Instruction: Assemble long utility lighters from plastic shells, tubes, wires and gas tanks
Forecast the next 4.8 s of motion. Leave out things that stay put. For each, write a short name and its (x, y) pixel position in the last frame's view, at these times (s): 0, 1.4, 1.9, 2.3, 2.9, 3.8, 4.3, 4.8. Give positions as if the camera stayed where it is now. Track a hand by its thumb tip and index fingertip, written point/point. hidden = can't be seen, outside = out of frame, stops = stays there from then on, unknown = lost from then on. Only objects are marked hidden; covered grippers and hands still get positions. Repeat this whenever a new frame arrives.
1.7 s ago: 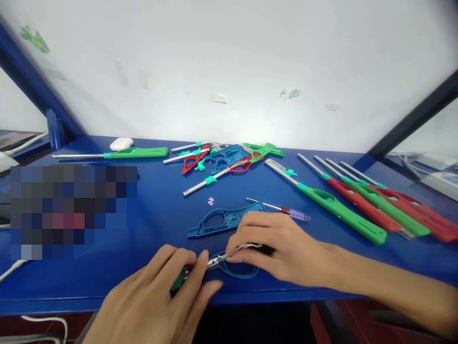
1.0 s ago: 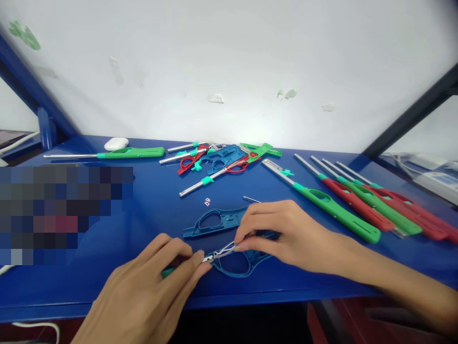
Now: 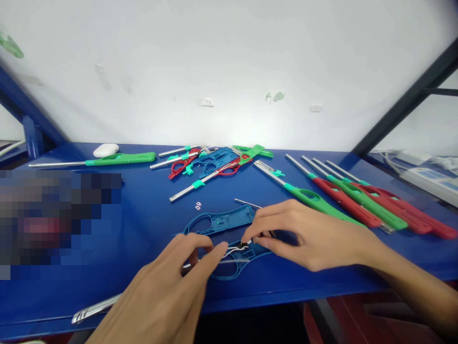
blue lighter shell half: (241, 258) (244, 258) (244, 259) (244, 263) (245, 268) (261, 249) (240, 266) (240, 267)
left hand: (190, 274)/(228, 250) (212, 249)/(229, 248) (212, 252)/(228, 250) (221, 252)/(231, 256) (209, 256)/(232, 261) (246, 210)/(243, 207) (205, 164)/(199, 154) (201, 167)/(195, 157)
right hand: (255, 244)/(242, 249) (251, 238)/(244, 246) (250, 240)/(245, 247) (250, 250)/(249, 258) (247, 266)/(251, 269) (247, 268)/(247, 267) (242, 268)/(246, 266) (243, 267)/(244, 267)

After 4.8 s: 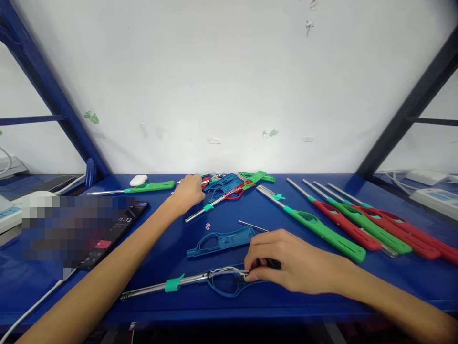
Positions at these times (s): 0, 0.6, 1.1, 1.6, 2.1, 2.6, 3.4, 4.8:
blue lighter shell half: (242, 279) (242, 280) (244, 277) (244, 276) (245, 276) (246, 277) (250, 279) (252, 284)
metal tube with green collar and wires: (174, 284) (180, 277) (180, 280) (179, 281) (178, 282) (178, 282) (184, 256) (183, 261)
green plastic trigger: hidden (233, 268) (225, 278) (227, 275) (235, 278) (236, 277) (235, 278) (236, 282)
left hand: (212, 192)/(207, 183) (226, 255)/(232, 265) (217, 266)/(224, 277) (209, 262)/(221, 271) (219, 267)/(228, 275) (225, 267)/(229, 273) (215, 262)/(235, 268) (208, 285)/(238, 278)
right hand: (244, 278)/(246, 280) (246, 284)/(248, 281) (245, 277)/(246, 279) (246, 275)/(246, 278) (247, 268)/(246, 279) (245, 269)/(248, 278) (246, 291)/(246, 284) (246, 293)/(249, 289)

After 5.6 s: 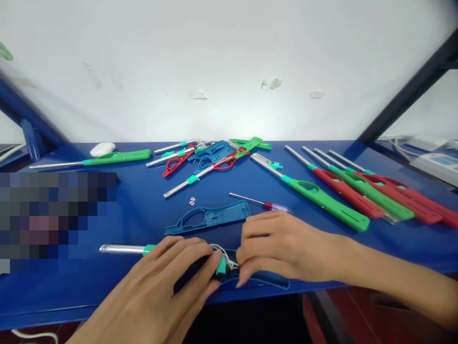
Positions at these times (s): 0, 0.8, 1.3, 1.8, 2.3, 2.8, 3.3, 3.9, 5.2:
blue lighter shell half: (242, 271) (242, 273) (241, 275) (241, 276) (242, 281) (244, 283) (245, 282) (244, 279) (240, 272)
left hand: (195, 280)/(221, 266) (186, 276)/(219, 264) (196, 267)/(223, 264) (197, 288)/(221, 270) (181, 281)/(217, 268) (192, 282)/(219, 268) (182, 290)/(216, 269) (184, 294)/(215, 271) (190, 293)/(212, 274)
right hand: (237, 278)/(238, 281) (233, 284)/(241, 274) (234, 285)/(243, 271) (234, 285)/(242, 275) (232, 300)/(242, 280) (232, 301)/(243, 285) (228, 294)/(239, 277) (228, 286)/(235, 275) (226, 262)/(235, 265)

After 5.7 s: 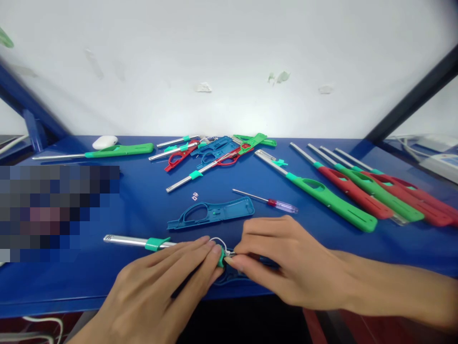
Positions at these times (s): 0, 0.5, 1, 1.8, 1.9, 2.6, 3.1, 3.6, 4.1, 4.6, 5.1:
blue lighter shell half: (242, 269) (238, 267) (241, 267) (245, 264) (245, 264) (250, 264) (252, 263) (249, 262) (245, 261) (247, 261) (249, 260)
metal tube with green collar and wires: (155, 245) (154, 246) (155, 247) (154, 249) (152, 252) (153, 253) (155, 256) (154, 262) (152, 262) (151, 261) (158, 259)
green plastic trigger: (222, 258) (223, 259) (225, 264) (228, 262) (228, 263) (229, 264) (233, 264) (227, 262) (228, 261) stops
left hand: (190, 291)/(215, 270) (195, 286)/(216, 266) (193, 286)/(223, 271) (199, 270)/(227, 262) (197, 271)/(230, 264) (196, 292)/(227, 269) (219, 250)/(228, 264) (204, 259)/(225, 223) (192, 262)/(199, 247) (187, 253)/(196, 260) (176, 261)/(207, 249)
right hand: (229, 259)/(239, 272) (233, 267)/(236, 270) (230, 296)/(240, 280) (235, 284)/(242, 269) (236, 280)/(245, 276) (259, 278)/(245, 249) (252, 273)/(241, 248) (256, 265)/(245, 248) (256, 266)/(247, 249) (255, 270)/(247, 247) (255, 269)/(242, 250)

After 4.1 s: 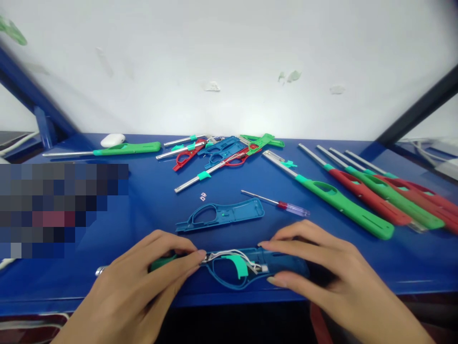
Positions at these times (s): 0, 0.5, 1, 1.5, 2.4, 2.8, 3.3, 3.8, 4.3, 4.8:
left hand: (202, 264)/(208, 248) (197, 255)/(205, 262) (185, 262)/(216, 251) (186, 265)/(211, 260) (196, 255)/(212, 260) (204, 253)/(216, 244) (202, 249)/(216, 257) (203, 248)/(216, 258) (199, 250)/(215, 257) (185, 260)/(214, 258)

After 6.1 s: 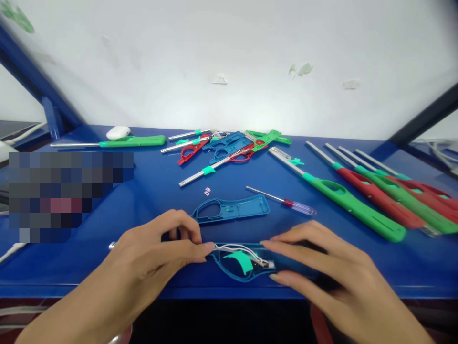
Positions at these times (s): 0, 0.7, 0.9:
left hand: (192, 241)/(216, 261) (198, 242)/(210, 268) (199, 240)/(215, 265)

